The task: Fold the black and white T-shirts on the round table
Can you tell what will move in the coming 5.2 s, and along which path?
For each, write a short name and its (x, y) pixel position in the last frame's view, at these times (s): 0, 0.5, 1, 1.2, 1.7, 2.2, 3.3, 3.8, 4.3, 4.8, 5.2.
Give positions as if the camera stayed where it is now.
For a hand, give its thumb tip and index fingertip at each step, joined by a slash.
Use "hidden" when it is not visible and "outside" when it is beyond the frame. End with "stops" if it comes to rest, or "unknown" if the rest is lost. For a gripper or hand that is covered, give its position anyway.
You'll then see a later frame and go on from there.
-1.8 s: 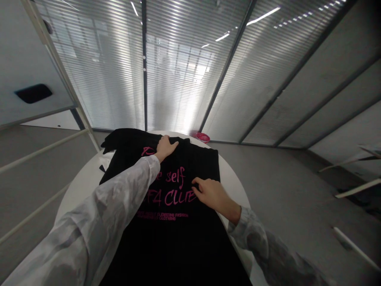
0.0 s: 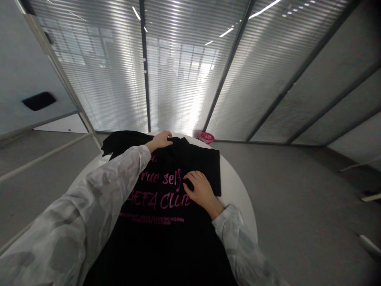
black T-shirt with pink lettering: (158, 207) (155, 206) (149, 208) (147, 209) (150, 207) (153, 207) stops
left hand: (173, 145)/(173, 138) (165, 169)/(172, 166) (154, 162)/(159, 161) (160, 168)/(165, 163) (164, 170)/(165, 169) (166, 149)/(164, 147) (158, 165)/(163, 164) (158, 169)/(160, 158) (161, 174)/(166, 165) (161, 170)/(164, 161) (113, 135)/(104, 136)
right hand: (185, 184)/(184, 180) (194, 194)/(195, 197) (184, 194)/(181, 191) (185, 198)/(182, 193) (183, 191)/(184, 192) (179, 175)/(178, 177) (174, 180)/(175, 169) (176, 180)/(174, 169) (172, 185)/(174, 167) (177, 176)/(176, 169) (177, 176)/(176, 170)

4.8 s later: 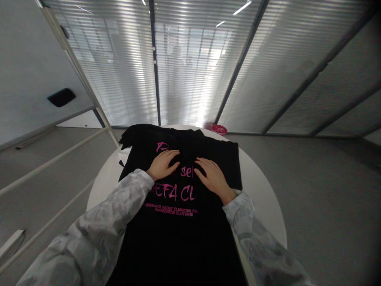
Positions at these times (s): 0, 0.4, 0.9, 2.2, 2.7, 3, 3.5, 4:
left hand: (180, 163)/(182, 154) (131, 128)/(122, 129) (124, 128)/(122, 131) (159, 165)/(156, 153) (153, 165)/(152, 156) (155, 165)/(148, 162) (153, 164)/(151, 161) (154, 166)/(154, 163)
right hand: (195, 170)/(194, 163) (196, 169)/(194, 163) (196, 170)/(193, 163) (186, 145)/(191, 145) (191, 132)/(195, 129) (189, 136)/(191, 135) (147, 193)/(143, 188) (174, 189)/(171, 189)

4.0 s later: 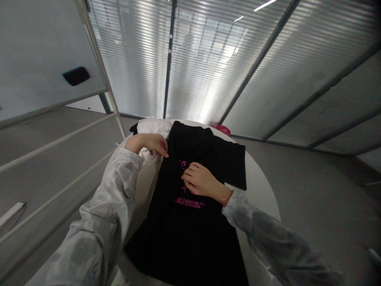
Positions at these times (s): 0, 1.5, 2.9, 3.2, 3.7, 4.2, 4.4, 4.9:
left hand: (168, 158)/(166, 155) (173, 154)/(165, 153) (170, 142)/(167, 141) (170, 136)/(167, 135) (172, 138)/(167, 137) (197, 156)/(194, 145) (196, 178)/(196, 160) (192, 184)/(197, 166)
right hand: (185, 182)/(182, 181) (198, 144)/(209, 137) (202, 144)/(212, 136) (199, 149)/(203, 140) (212, 152)/(213, 148) (206, 158)/(210, 146) (205, 167)/(208, 154) (206, 169)/(208, 157)

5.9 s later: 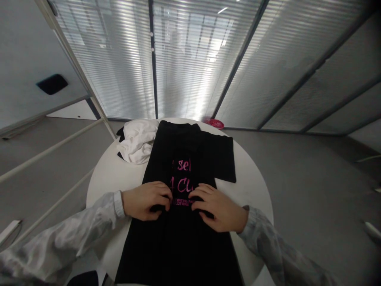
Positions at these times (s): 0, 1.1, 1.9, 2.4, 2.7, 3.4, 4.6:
left hand: (158, 212)/(168, 213) (121, 278)/(152, 240) (136, 244)/(146, 242) (139, 236)/(147, 238) (133, 242)/(148, 236) (150, 216)/(152, 212) (144, 202)/(150, 208)
right hand: (203, 213)/(192, 212) outside/(203, 244) (216, 262)/(207, 253) (215, 262)/(206, 252) (218, 273)/(206, 252) (219, 265)/(211, 260) (237, 231)/(232, 218)

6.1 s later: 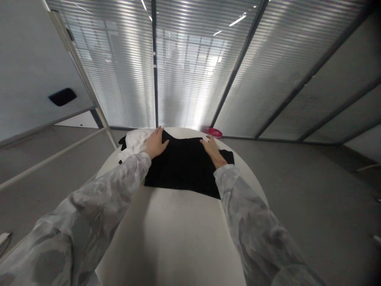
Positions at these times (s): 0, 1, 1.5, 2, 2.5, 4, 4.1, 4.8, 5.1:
black T-shirt with pink lettering: (185, 164) (183, 164) (192, 158) (203, 172) (201, 174) (199, 179) stops

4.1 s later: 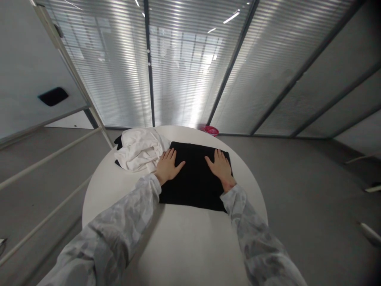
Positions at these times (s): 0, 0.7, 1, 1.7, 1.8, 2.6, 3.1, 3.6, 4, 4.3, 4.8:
left hand: (184, 162)/(177, 151) (184, 162)/(177, 150) (184, 162)/(177, 151) (184, 162)/(177, 151) (184, 162)/(177, 151) (202, 163)/(197, 152) (189, 154)/(180, 144) (200, 185)/(199, 167) (191, 199)/(195, 176) (182, 207)/(193, 179) (181, 191)/(188, 171)
right hand: (207, 157)/(217, 151) (210, 158)/(212, 149) (196, 165)/(197, 155) (211, 159)/(219, 152) (211, 159)/(219, 152) (213, 159)/(220, 152) (212, 159)/(219, 152) (213, 159)/(220, 152) (212, 159)/(219, 152) (212, 159)/(219, 152) (193, 179)/(196, 163)

